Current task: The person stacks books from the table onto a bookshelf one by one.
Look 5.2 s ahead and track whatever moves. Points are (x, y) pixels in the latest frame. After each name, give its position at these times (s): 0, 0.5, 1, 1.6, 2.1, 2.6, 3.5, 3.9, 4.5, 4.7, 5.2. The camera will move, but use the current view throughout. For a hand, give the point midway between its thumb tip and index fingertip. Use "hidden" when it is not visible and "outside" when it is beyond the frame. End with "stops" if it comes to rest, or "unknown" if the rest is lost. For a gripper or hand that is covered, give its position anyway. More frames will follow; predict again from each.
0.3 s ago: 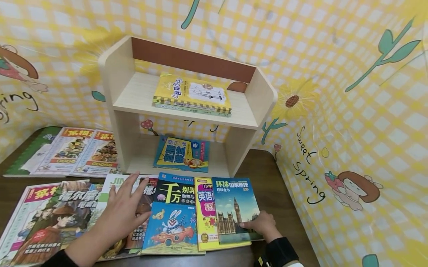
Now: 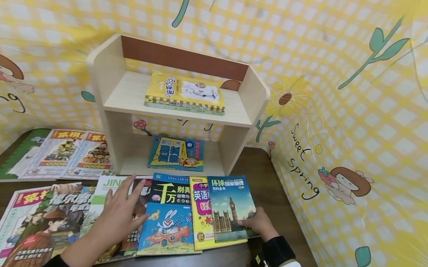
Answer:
blue geography book with Big Ben cover: (233, 208) (235, 209) (227, 211) (196, 217) (191, 218) (187, 215) (184, 192) (177, 178) (176, 172) (176, 168) (178, 162)
left hand: (142, 197) (147, 199) (152, 201) (156, 203) (154, 206) (150, 207) (146, 196) (142, 185) (144, 178) (146, 172) (152, 164)
right hand: (242, 214) (250, 207) (244, 207) (217, 200) (212, 198) (209, 186) (216, 172) (203, 180) (198, 178) (199, 175) (195, 169)

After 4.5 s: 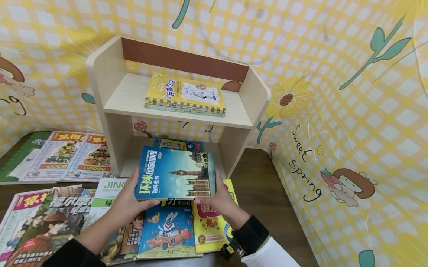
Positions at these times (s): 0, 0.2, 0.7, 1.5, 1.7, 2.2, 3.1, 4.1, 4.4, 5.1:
blue geography book with Big Ben cover: (177, 174) (177, 170) (179, 164) (178, 161) (178, 160) (178, 157) (178, 154) stops
left hand: (144, 180) (146, 174) (153, 166) (159, 164) (157, 163) (157, 162) (153, 160) (155, 158) (149, 155) (135, 182)
right hand: (199, 180) (200, 177) (196, 170) (192, 167) (191, 167) (191, 165) (194, 163) (193, 163) (197, 165) (231, 198)

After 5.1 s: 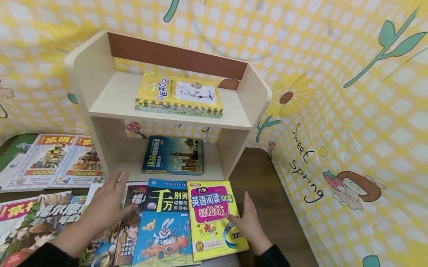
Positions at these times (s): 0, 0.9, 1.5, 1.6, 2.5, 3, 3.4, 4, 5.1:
yellow and pink English reading book: (215, 218) (215, 218) (210, 222) (210, 223) (209, 225) (208, 225) (208, 225) (202, 230) (172, 250)
left hand: (128, 188) (125, 219) (131, 223) (133, 224) (138, 227) (140, 229) (137, 229) (149, 224) (130, 235)
right hand: (230, 202) (223, 232) (221, 233) (220, 232) (221, 232) (220, 234) (224, 229) (223, 223) (201, 225)

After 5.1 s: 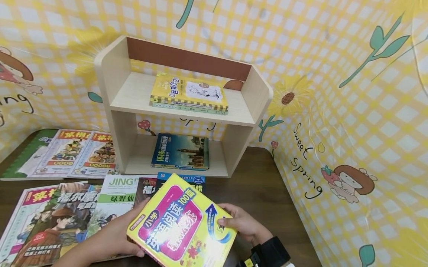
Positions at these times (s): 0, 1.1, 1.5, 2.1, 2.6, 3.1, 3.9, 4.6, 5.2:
yellow and pink English reading book: (183, 225) (182, 206) (177, 188) (177, 178) (178, 157) (183, 134) (189, 112) (191, 99) (192, 92)
left hand: (143, 219) (142, 208) (135, 198) (134, 190) (135, 171) (141, 146) (154, 120) (160, 106) (164, 98)
right hand: (207, 213) (218, 178) (217, 182) (217, 191) (218, 171) (219, 150) (222, 127) (220, 112) (218, 104)

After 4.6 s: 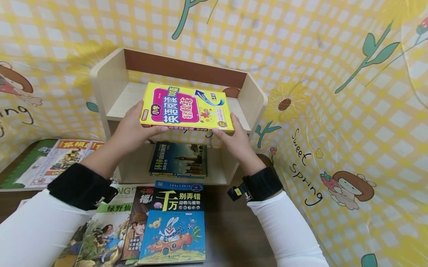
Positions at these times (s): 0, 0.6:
left hand: (156, 114) (160, 106)

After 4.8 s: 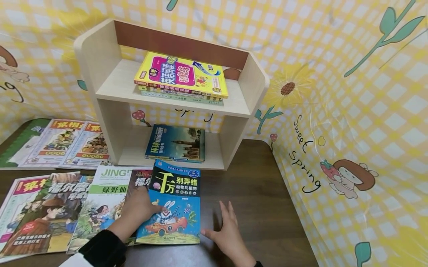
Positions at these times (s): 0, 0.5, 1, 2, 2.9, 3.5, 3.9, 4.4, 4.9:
blue book with cartoon rabbit cover: (171, 202) (173, 201) (171, 196) (171, 203) (175, 219) (169, 198) (167, 185) (165, 174) (165, 172)
left hand: (148, 200) (155, 196) (151, 190) (136, 184) (135, 203) (131, 193) (130, 188) (129, 181) (130, 178)
right hand: (204, 213) (201, 206) (189, 201) (196, 198) (202, 205) (213, 178) (209, 176) (202, 180) (192, 181)

